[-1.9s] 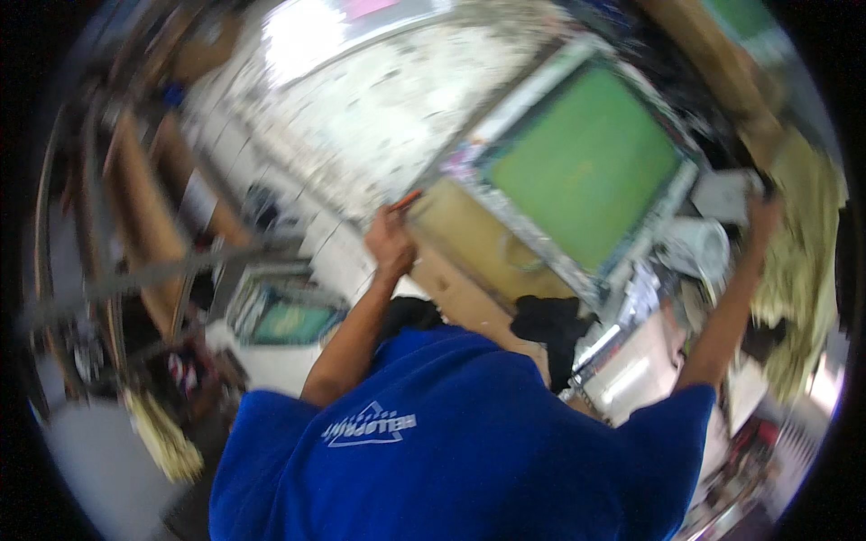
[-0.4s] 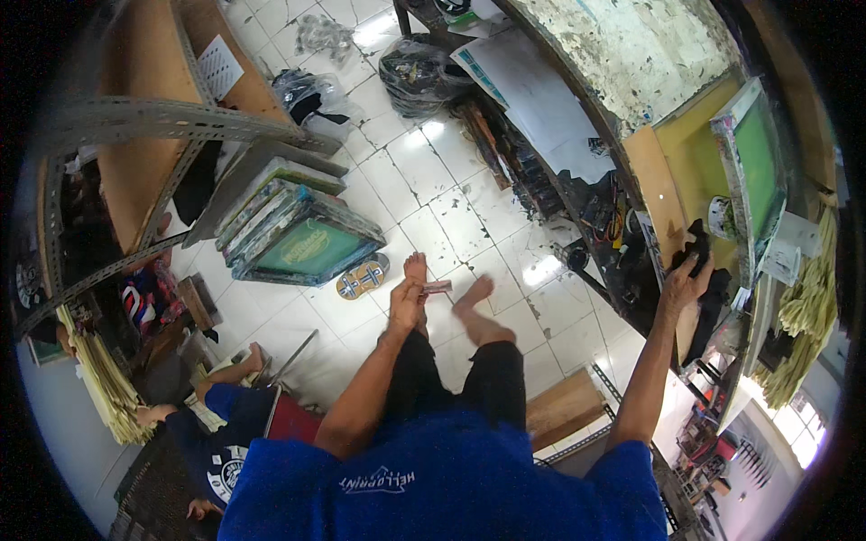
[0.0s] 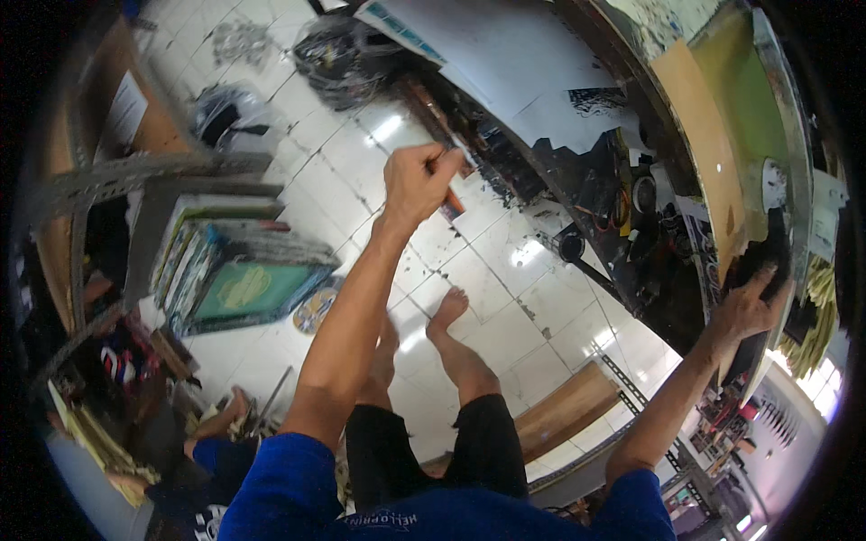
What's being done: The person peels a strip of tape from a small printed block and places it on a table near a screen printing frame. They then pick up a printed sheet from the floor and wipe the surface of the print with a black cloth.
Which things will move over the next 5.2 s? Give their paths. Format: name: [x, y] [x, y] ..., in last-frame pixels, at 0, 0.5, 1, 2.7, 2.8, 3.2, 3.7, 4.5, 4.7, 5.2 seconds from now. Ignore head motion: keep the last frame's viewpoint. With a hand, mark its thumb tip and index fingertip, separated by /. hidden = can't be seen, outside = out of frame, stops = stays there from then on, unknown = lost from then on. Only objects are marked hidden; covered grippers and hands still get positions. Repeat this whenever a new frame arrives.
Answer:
small red and black block: [451, 203] [522, 145] [535, 78] [320, 211] [331, 224] [341, 269] [320, 326] [349, 274] [350, 269] [358, 270]
black cloth: [760, 261] hidden hidden hidden hidden [466, 248] [411, 241] [405, 261] [409, 232] [418, 219]
white sheet with black and yellow print: [585, 105] [587, 103] [585, 64] [340, 172] [336, 181] [328, 192] [359, 220] stops
left hand: [458, 153]/[443, 185] [558, 138]/[561, 105] [565, 56]/[561, 46] [299, 195]/[300, 186] [317, 203]/[316, 196] [352, 248]/[346, 236] [330, 281]/[327, 269] [354, 240]/[350, 232] [351, 234]/[348, 226] [357, 236]/[354, 232]
right hand: [771, 259]/[778, 250] [798, 267]/[795, 256] [789, 262]/[795, 242] unknown

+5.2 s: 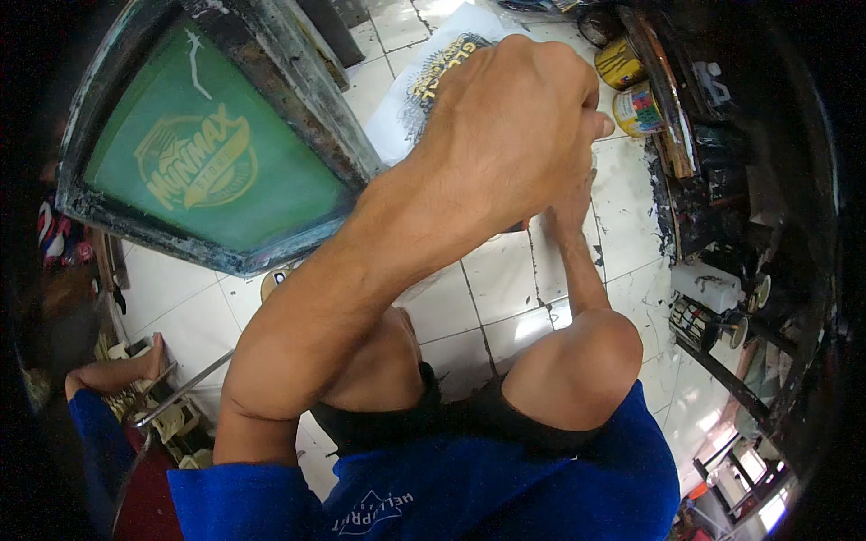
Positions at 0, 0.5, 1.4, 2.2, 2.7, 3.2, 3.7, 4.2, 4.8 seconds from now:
small red and black block: [518, 225] [468, 200] [475, 197] [478, 188] [485, 185] [480, 196] [501, 188] [486, 196] [487, 190]
black cloth: [546, 213] [566, 201] [553, 136] [567, 216] [583, 216] [580, 259] [565, 292] [563, 272] [533, 275]
left hand: [592, 126]/[570, 121] [546, 93]/[524, 80] [546, 99]/[530, 86] [547, 96]/[527, 81] [569, 90]/[544, 101] [578, 95]/[557, 111] [590, 106]/[568, 104] [583, 105]/[567, 114] [532, 80]/[524, 88]
right hand: [557, 198]/[560, 168] [567, 217]/[568, 188] [543, 157]/[551, 135] [569, 222]/[580, 203] [573, 233]/[580, 208] [571, 280]/[580, 256] [568, 304]/[574, 279] [565, 289]/[570, 267] [527, 301]/[522, 273]

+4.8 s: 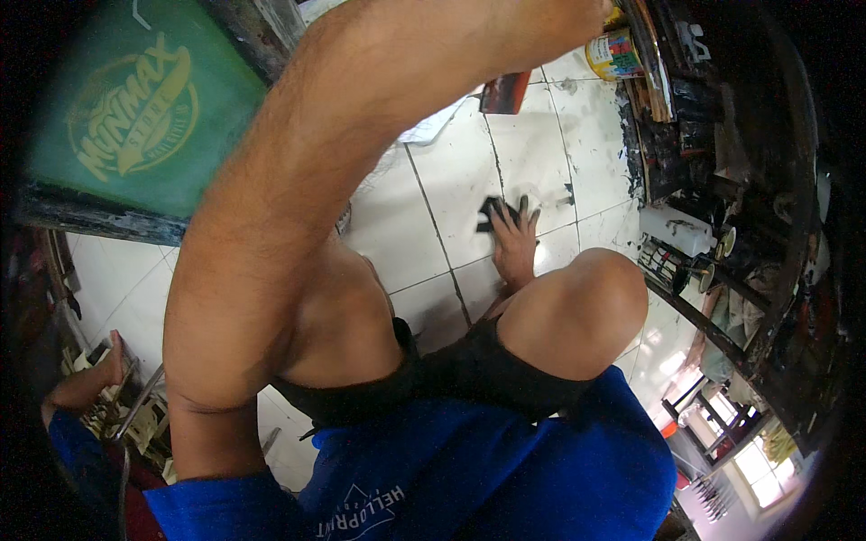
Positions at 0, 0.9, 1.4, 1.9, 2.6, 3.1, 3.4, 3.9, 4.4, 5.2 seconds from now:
small red and black block: [505, 92] [474, 91] [485, 86] [452, 92] [462, 88] [454, 86] [435, 43] [396, 28] [394, 31] [415, 47]
black cloth: [497, 214] [545, 49] [556, 145] [576, 46] [469, 160] [487, 218] [485, 118] [532, 203] [592, 186] [605, 177]
left hand: outside outside/[542, 10] [578, 4]/[540, 7] [534, 4]/outside [545, 16]/[519, 4] [543, 16]/[516, 5] outside outside outside outside
right hand: [491, 241]/[484, 212] [516, 75]/[516, 53] [542, 141]/[548, 122] [508, 68]/[527, 47] [433, 198]/[431, 160] [438, 254]/[439, 216] [424, 168]/[431, 130] [488, 228]/[510, 193] [518, 186]/[555, 172] [533, 185]/[562, 167]

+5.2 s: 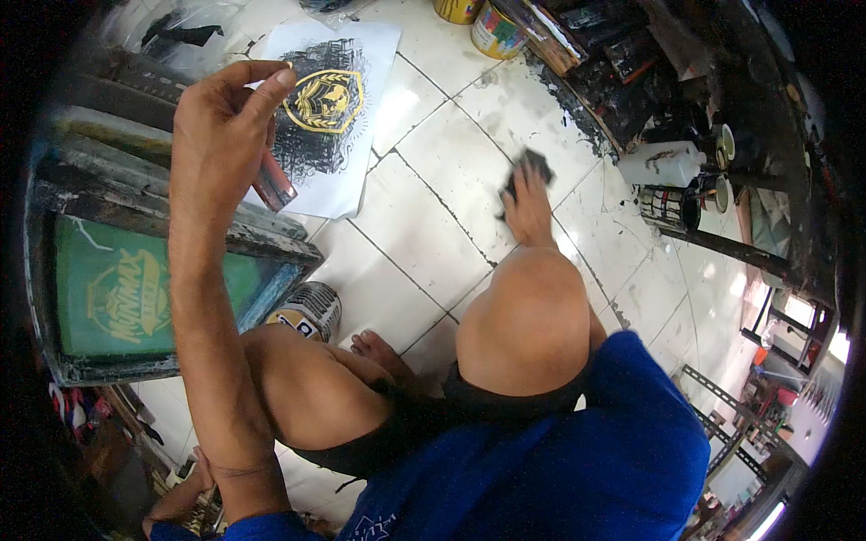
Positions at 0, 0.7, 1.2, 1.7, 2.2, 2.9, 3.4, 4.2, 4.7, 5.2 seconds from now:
small red and black block: [272, 183] [280, 173] [276, 176] [278, 184] [304, 181] [307, 198] [318, 184] [301, 190] [264, 189] [276, 186]
black cloth: [529, 173] [552, 142] [542, 183] [518, 188] [518, 188] [518, 188] [541, 177] [551, 214] [468, 131] [572, 170]
left hand: [292, 73]/[284, 75] [298, 65]/[292, 67] [283, 71]/[284, 73] [290, 80]/[286, 79] [302, 88]/[295, 84] [303, 94]/[294, 90] [326, 80]/[316, 78] [314, 83]/[305, 82] [278, 93]/[273, 92] [300, 79]/[294, 78]
right hand: [505, 198]/[525, 166] [514, 147]/[540, 125] [543, 184]/[550, 165] [504, 134]/[526, 130] outside outside [540, 188]/[556, 155] [530, 219]/[552, 195] [447, 158]/[461, 128] [542, 174]/[566, 157]

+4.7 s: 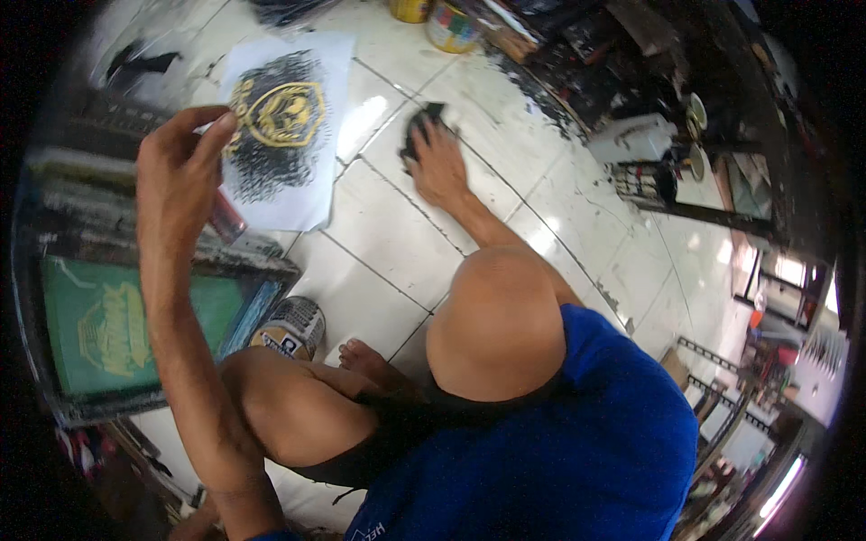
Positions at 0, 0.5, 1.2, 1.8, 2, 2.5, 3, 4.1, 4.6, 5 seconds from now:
small red and black block: [225, 216] [233, 212] [229, 218] [237, 203] [238, 208] [238, 206] [249, 200] [245, 207] [257, 199] [247, 204]
black cloth: [424, 130] [535, 155] [436, 63] [500, 186] [497, 181] [391, 80] [394, 130] [405, 236] [377, 75] [347, 100]
left hand: [225, 119]/[223, 119] [243, 103]/[239, 102] [228, 114]/[224, 111] [237, 102]/[234, 98] [234, 106]/[229, 104] [231, 109]/[229, 110] [228, 101]/[234, 118] [231, 111]/[231, 120] [253, 102]/[250, 109] [236, 106]/[226, 102]
right hand: [409, 160]/[419, 127] [507, 162]/[529, 142] [420, 88]/[433, 60] [512, 181]/[522, 156] [483, 191]/[500, 159] [412, 97]/[406, 73] [423, 148]/[409, 122] [436, 237]/[426, 214] [400, 86]/[400, 62] [373, 114]/[365, 92]

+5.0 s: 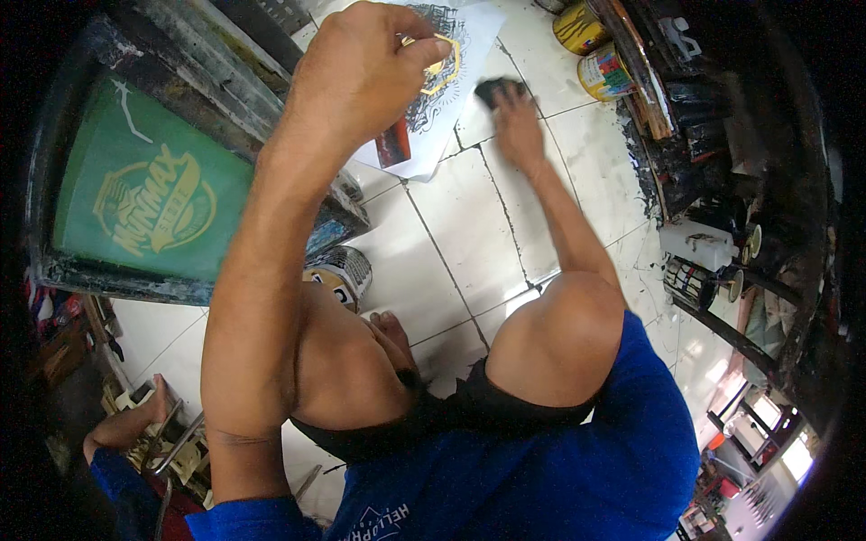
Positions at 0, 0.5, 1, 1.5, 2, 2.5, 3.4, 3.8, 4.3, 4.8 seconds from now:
small red and black block: [392, 142] [393, 141] [394, 135] [390, 129] [386, 126] [400, 126] [475, 151] [555, 57] [356, 0] [431, 30]
black cloth: [499, 92] [470, 235] [447, 265] [540, 257] [586, 233] [560, 216] [684, 181] [636, 35] [610, 114] [468, 168]
left hand: [440, 43]/[418, 31] [448, 45]/[430, 45] [447, 49]/[430, 39] [452, 45]/[430, 35] [448, 40]/[430, 31] [455, 49]/[432, 42] [545, 103]/[522, 90] [536, 17]/outside outside outside
right hand: [497, 112]/[498, 88] [483, 264]/[477, 236] [459, 292]/[446, 268] [533, 280]/[541, 255] [583, 250]/[592, 231] [560, 232]/[564, 211] [707, 188]/[702, 163] [659, 39]/[657, 26] [600, 90]/[596, 71] [429, 183]/[411, 175]

